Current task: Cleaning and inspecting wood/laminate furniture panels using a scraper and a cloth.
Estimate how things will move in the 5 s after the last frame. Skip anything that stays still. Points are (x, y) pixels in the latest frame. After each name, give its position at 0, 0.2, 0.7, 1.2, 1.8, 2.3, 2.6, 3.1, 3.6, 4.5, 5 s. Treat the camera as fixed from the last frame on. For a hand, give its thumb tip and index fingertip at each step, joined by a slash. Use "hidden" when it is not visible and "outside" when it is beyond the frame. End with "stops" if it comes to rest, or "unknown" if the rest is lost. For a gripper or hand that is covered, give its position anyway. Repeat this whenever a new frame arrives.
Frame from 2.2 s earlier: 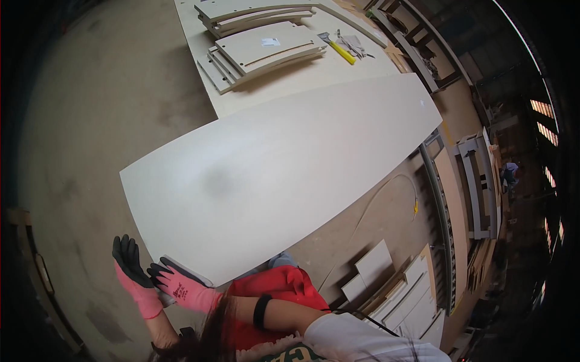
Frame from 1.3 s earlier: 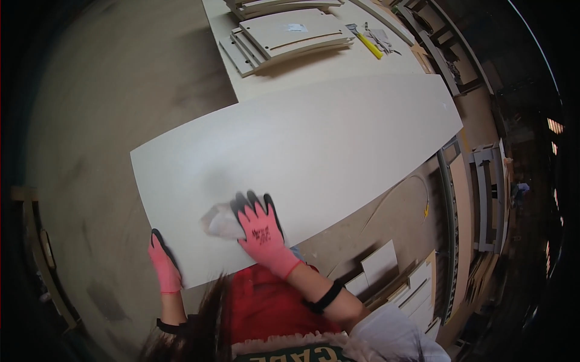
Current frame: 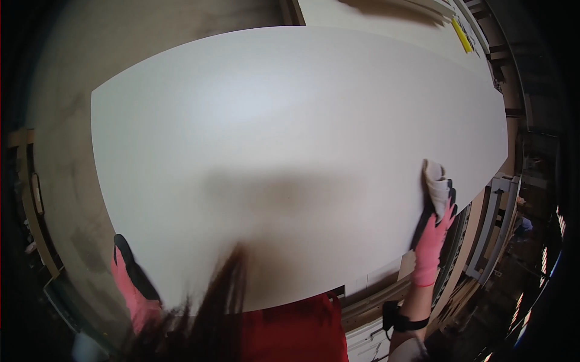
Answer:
beige wiping cloth: (437, 184) (458, 172) (464, 131) (128, 275) (448, 170) (342, 234) (479, 165) (434, 185) (477, 122) (471, 86) (447, 139)
left hand: (120, 241)/(129, 235) (123, 236)/(132, 230) (145, 227)/(163, 210) (88, 264)/(94, 243) (82, 263)/(87, 236) (418, 126)/(406, 97) (399, 111)/(398, 82) (392, 116)/(394, 86) (422, 76)/(390, 58) (424, 63)/(408, 42) (401, 69)/(393, 47)
right hand: (431, 217)/(447, 198) (452, 199)/(464, 187) (458, 146)/(469, 146) (146, 270)/(131, 240) (435, 187)/(453, 177) (347, 253)/(359, 211) (475, 177)/(483, 170) (437, 202)/(442, 176) (475, 138)/(484, 126) (467, 101)/(472, 91) (452, 155)/(453, 123)

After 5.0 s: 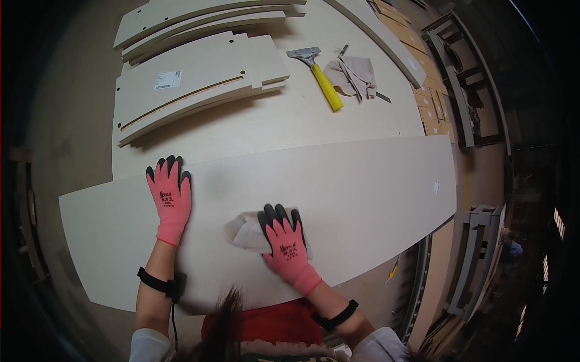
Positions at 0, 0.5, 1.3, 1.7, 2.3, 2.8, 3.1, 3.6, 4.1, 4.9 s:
beige wiping cloth: (252, 233) (297, 161) (270, 182) (439, 145) (364, 202) (396, 175) (404, 175) (419, 152) (352, 237) (380, 213)
left hand: (185, 178)/(178, 161) (176, 180)/(173, 162) (259, 165)/(248, 139) (326, 152)/(324, 135) (327, 149)/(324, 133) (329, 150)/(324, 134) (328, 150)/(323, 134) (330, 151)/(324, 135) (346, 146)/(332, 133) (342, 149)/(331, 136)
right hand: (266, 247)/(266, 215) (304, 182)/(316, 156) (282, 199)/(281, 167) (436, 156)/(445, 151) (372, 214)/(374, 191) (392, 200)/(401, 182) (400, 196)/(409, 181) (420, 166)/(429, 157) (360, 236)/(352, 213) (392, 226)/(397, 208)

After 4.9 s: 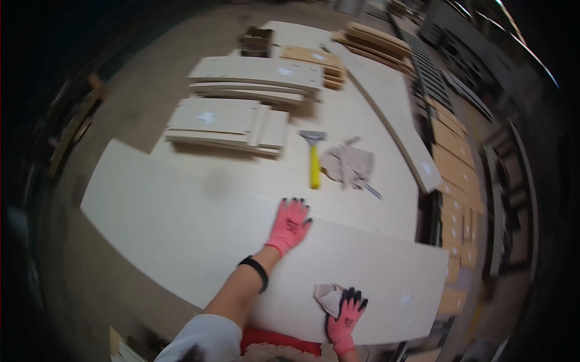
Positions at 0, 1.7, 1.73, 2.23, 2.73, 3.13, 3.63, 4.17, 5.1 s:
beige wiping cloth: (330, 298) (425, 268) (430, 281) (300, 321) (396, 323) (351, 321) (320, 320) (382, 316) (436, 311)
left hand: (315, 222)/(312, 209) (297, 209)/(300, 198) (296, 209)/(300, 197) (297, 209)/(299, 197) (300, 209)/(302, 196) (301, 208)/(302, 195) (301, 209)/(302, 196) (299, 203)/(302, 192) (291, 196)/(293, 184)
right hand: (336, 315)/(349, 301) (419, 280)/(434, 278) (424, 288)/(438, 288) (299, 336)/(316, 323) (382, 328)/(397, 329) (339, 333)/(359, 331) (308, 335)/(330, 328) (366, 326)/(385, 326) (428, 321)/(439, 320)

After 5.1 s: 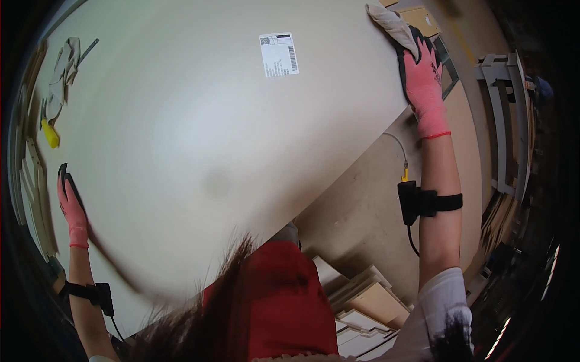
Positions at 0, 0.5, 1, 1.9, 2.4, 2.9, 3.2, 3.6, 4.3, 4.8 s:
beige wiping cloth: (395, 27) (181, 261) (249, 86) (353, 99) (371, 50) outside outside (107, 217) outside outside
left hand: (65, 180)/(63, 168) (66, 182)/(62, 171) (67, 186)/(64, 175) (71, 187)/(67, 176) (72, 183)/(69, 172) (77, 182)/(70, 172) (79, 181)/(71, 171) (79, 181)/(74, 171) (78, 187)/(72, 176) (87, 180)/(80, 171)
right hand: (402, 50)/(418, 37) (228, 268)/(214, 241) (292, 104)/(298, 59) (378, 116)/(393, 79) (388, 79)/(402, 52) outside outside (121, 222)/(102, 195) (353, 15)/outside outside

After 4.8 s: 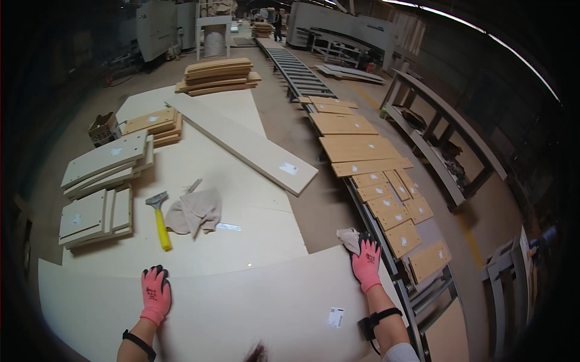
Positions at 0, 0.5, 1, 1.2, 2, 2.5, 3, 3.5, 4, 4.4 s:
beige wiping cloth: (350, 240) (174, 335) (152, 283) (96, 347) (114, 300) (121, 304) stops
thin metal scraper blade: (229, 227) (229, 227) (229, 227) (229, 227) (229, 227) (229, 227) (250, 228) (302, 224) hidden hidden
left hand: (167, 285)/(164, 274) (162, 270)/(162, 260) outside/(104, 354) unknown
right hand: (352, 258)/(362, 239) (191, 340)/(184, 318) (171, 304)/(170, 284) (113, 354)/(101, 337) (131, 311)/(121, 283) (208, 259)/(211, 236) (262, 228)/(289, 213) (292, 223)/(301, 228) (160, 249)/(165, 248) (141, 293)/(144, 288)

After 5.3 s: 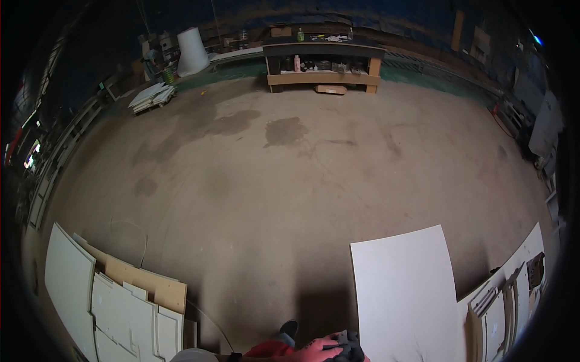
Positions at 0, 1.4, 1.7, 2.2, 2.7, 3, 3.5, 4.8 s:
left hand: (340, 352)/(346, 349) (366, 287)/(377, 287) (364, 290)/(370, 290) (359, 288)/(368, 287) (354, 284)/(366, 284) (357, 288)/(363, 287) (357, 290)/(362, 288) (359, 292)/(366, 291)
right hand: (357, 360)/(362, 350) (395, 332)/(410, 324) (396, 327)/(413, 318) stops

